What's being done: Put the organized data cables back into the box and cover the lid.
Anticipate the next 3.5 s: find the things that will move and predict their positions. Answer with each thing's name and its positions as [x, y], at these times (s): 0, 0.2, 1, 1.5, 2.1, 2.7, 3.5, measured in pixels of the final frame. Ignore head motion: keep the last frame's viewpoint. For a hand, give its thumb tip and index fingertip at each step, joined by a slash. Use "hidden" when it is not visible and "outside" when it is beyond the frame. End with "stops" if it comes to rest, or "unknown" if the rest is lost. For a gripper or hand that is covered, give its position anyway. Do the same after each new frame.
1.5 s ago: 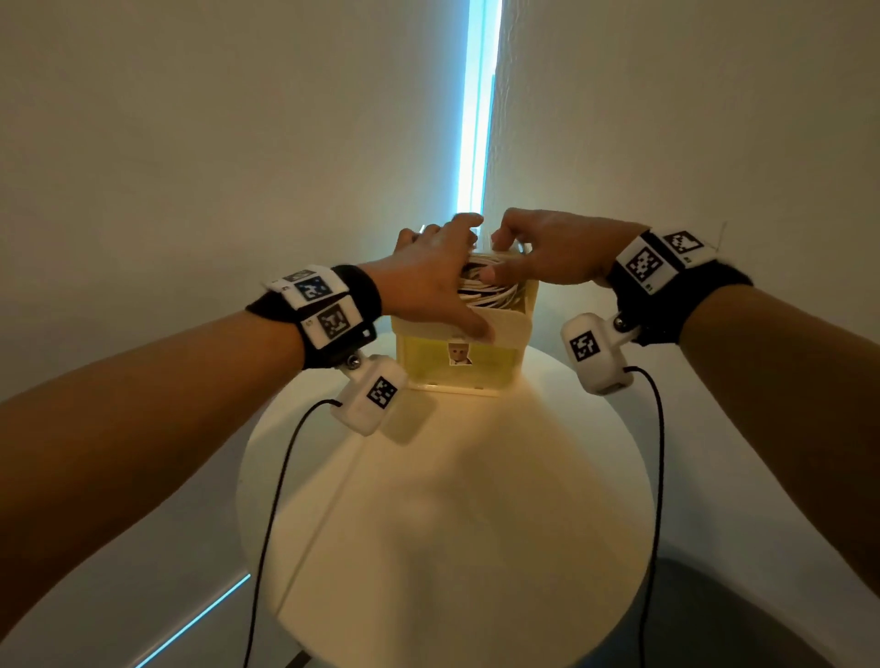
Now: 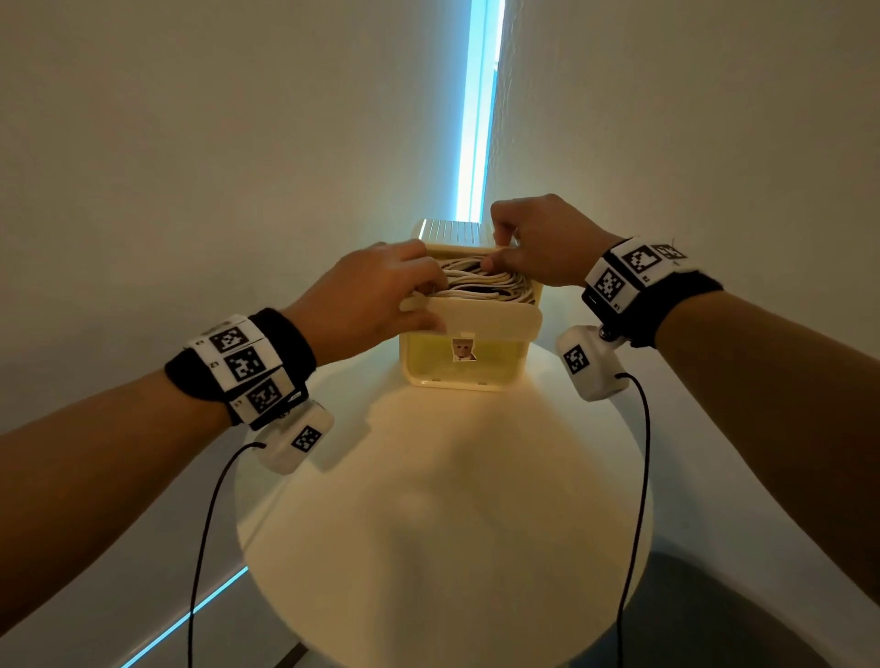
cream plastic drawer: [470, 318] [474, 317] [472, 298] [473, 302] [473, 291] [471, 286] [466, 273]
bundle of coiled white data cables: [476, 280] [479, 280] [469, 268] [471, 268] [477, 261] hidden hidden
left hand: [448, 326]/[438, 292] [459, 310]/[438, 292] [436, 277]/[427, 271] [457, 275]/[436, 283] [455, 264]/[439, 271] [451, 267]/[424, 242] [389, 276]/[411, 282]
right hand: [482, 265]/[507, 247] [487, 260]/[509, 250] [489, 270]/[507, 251] [487, 275]/[506, 253] [497, 278]/[505, 257] [512, 272]/[534, 256] [533, 317]/[513, 299]

